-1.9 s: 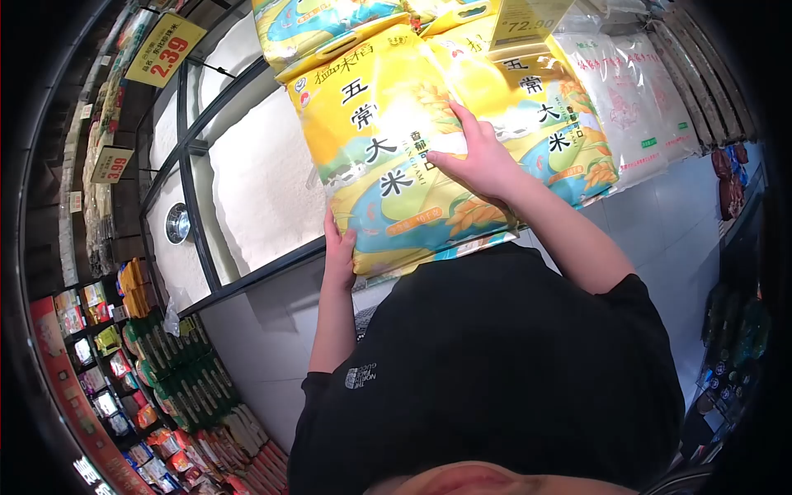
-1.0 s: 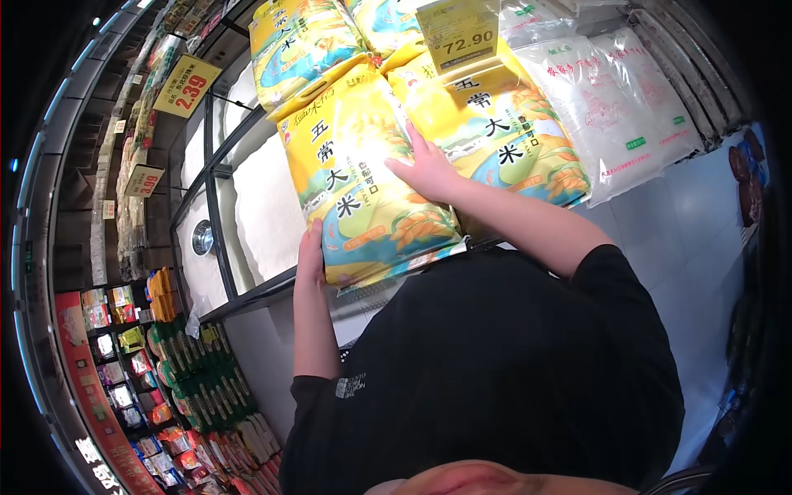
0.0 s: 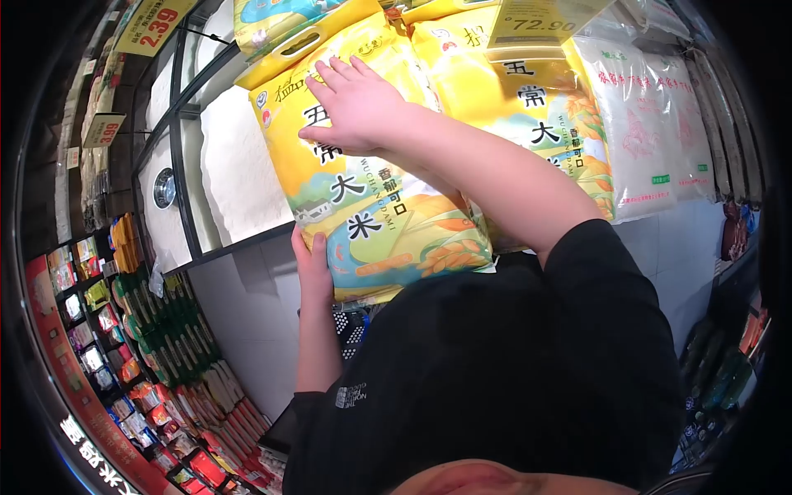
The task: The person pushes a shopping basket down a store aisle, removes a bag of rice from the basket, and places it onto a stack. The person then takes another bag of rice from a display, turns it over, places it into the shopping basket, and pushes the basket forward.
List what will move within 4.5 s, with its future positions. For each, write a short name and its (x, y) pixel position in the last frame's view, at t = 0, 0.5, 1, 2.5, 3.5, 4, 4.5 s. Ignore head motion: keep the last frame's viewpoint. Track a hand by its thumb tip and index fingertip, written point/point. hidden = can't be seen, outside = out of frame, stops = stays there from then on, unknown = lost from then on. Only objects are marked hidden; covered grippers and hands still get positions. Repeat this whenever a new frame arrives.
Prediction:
yellow bag of rice: (369, 173) (362, 157) (363, 154) (359, 135) (362, 133) (359, 143) (362, 159)
right hand: (306, 133)/(315, 75) (363, 123)/(375, 68) (393, 78)/(391, 52) (388, 82)/(408, 46) (404, 80)/(387, 65) (399, 81)/(379, 61) (421, 200)/(448, 129)

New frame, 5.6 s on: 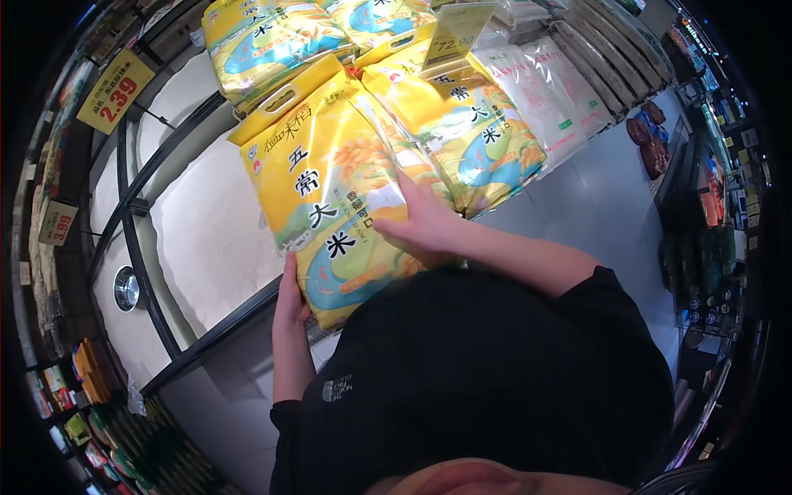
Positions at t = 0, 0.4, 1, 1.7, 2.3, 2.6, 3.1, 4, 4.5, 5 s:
yellow bag of rice: (340, 198) (350, 200) (327, 209) (301, 232) (354, 227) (389, 198) (418, 173) (430, 165) (432, 160) (437, 159)
left hand: (286, 252)/(317, 246) (262, 244)/(296, 222) (252, 247)/(284, 215) (253, 245)/(288, 218) (297, 182)/(297, 166) (408, 141)/(383, 152) (505, 140)/(431, 141) (375, 189)/(345, 175) (370, 185)/(381, 190) (369, 185)/(384, 183)
right hand: (379, 229)/(402, 171) (387, 192)/(411, 152) (382, 220)/(386, 167) (373, 249)/(369, 197) (403, 222)/(393, 183) (455, 173)/(427, 153) (496, 183)/(475, 142) (510, 179)/(498, 143) unknown

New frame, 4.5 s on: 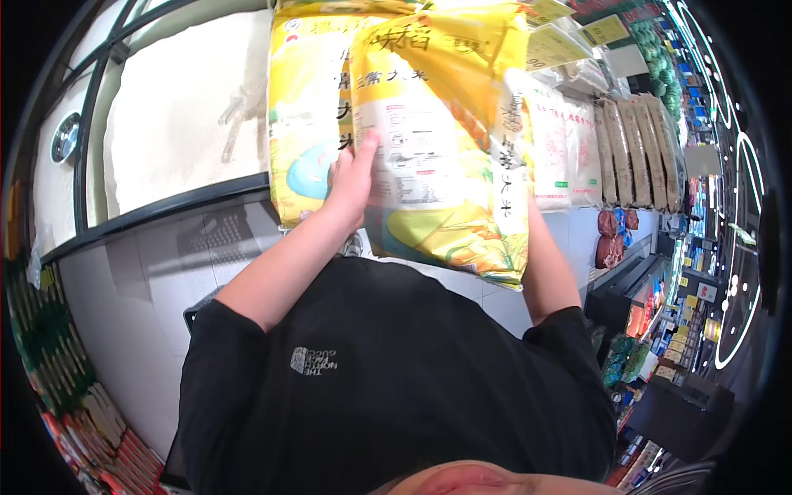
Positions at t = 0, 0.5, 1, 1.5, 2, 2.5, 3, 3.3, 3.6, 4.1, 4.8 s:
yellow bag of rice: (442, 146) (450, 149) (379, 132) (359, 126) (349, 133) (359, 150) (381, 168) (387, 167) (391, 173) (394, 164) (378, 160)
left hand: (368, 135)/(370, 145) (372, 135)/(382, 141) (343, 138)/(308, 145) (358, 195)/(288, 124) (416, 221)/(411, 152) (356, 288)/(380, 261) (357, 175)/(315, 113) (345, 174)/(307, 122) (320, 181)/(312, 168) (328, 171)/(317, 170) (337, 133)/(279, 108)

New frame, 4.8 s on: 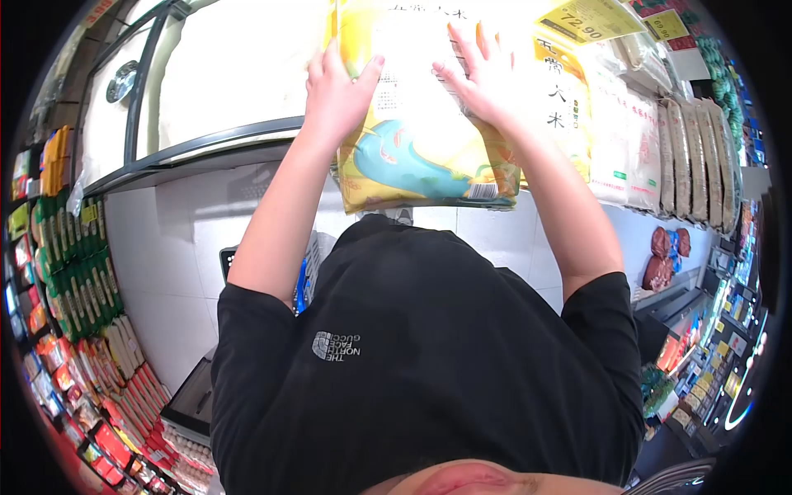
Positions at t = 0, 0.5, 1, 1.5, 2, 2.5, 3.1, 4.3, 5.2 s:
yellow bag of rice: (423, 97) (418, 105) (413, 97) (416, 94) (416, 98) (416, 102) (410, 101) (456, 88) (456, 86)
left hand: (382, 64)/(328, 42) (436, 10)/outside (432, 17)/outside (436, 12)/outside (416, 43)/(416, 24) (413, 60)/(400, 16) (412, 54)/(397, 14) (423, 54)/(388, 16) (424, 55)/(403, 15)
right hand: (434, 70)/(452, 26) (437, 71)/(456, 31) (428, 70)/(451, 27) (394, 124)/(448, 49) (415, 122)/(442, 54) (431, 122)/(468, 55) (436, 109)/(466, 56) (438, 120)/(448, 61) (432, 121)/(448, 58)

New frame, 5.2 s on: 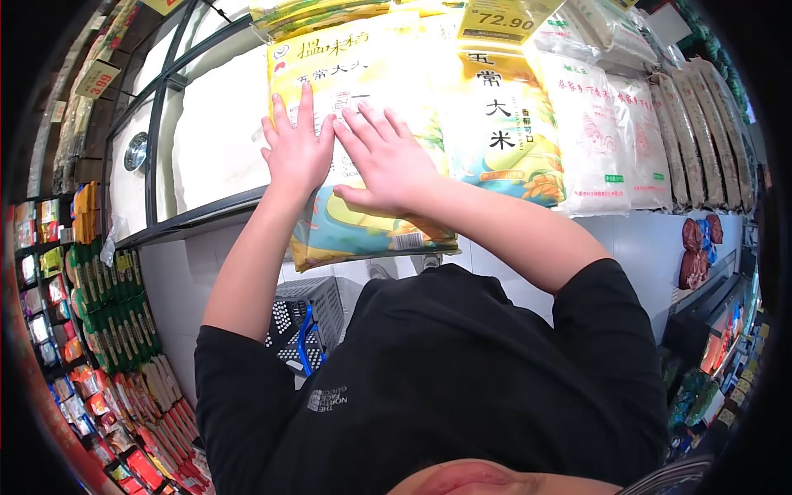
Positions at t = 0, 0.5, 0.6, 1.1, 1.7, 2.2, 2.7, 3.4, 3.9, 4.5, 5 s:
yellow bag of rice: (365, 142) (332, 140) (331, 141) (327, 146) (342, 156) (341, 166) (346, 175) (340, 172) (330, 160) (338, 149) (333, 144)
left hand: (333, 120)/(307, 87) (333, 125)/(325, 89) (333, 125)/(318, 89) (305, 198)/(298, 166) (370, 244)/(335, 195) (380, 252)/(341, 196) (387, 251)/(341, 200) (363, 236)/(328, 191) (337, 238)/(320, 196) (323, 244)/(318, 200) (295, 258)/(296, 235)
right hand: (340, 186)/(343, 121) (344, 181)/(343, 120) (345, 179)/(340, 119) (352, 170)/(340, 125) (402, 247)/(381, 209) (493, 297)/(487, 282) (480, 289)/(477, 277) (370, 192)/(361, 145) (378, 203)/(369, 156) (436, 215)/(469, 176) (431, 220)/(455, 173)

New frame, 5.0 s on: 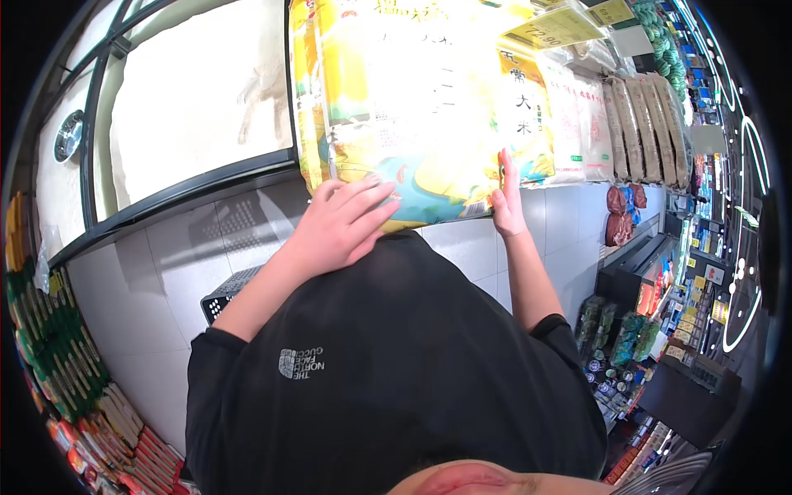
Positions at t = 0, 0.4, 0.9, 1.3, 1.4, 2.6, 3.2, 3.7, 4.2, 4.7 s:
yellow bag of rice: (411, 111) (407, 118) (419, 107) hidden hidden (393, 102) (409, 99) (412, 112) (322, 333) (261, 403)
gray shopping basket with blue handle: (231, 295) (231, 295) (231, 295) (231, 295) (231, 295) (231, 295) (231, 295) (270, 388) (261, 398) (259, 410)
left hand: (372, 232)/(395, 205) (334, 243)/(329, 210) (358, 220)/(335, 200) unknown
right hand: (492, 190)/(505, 152) (479, 177)/(497, 137) (423, 2)/outside unknown

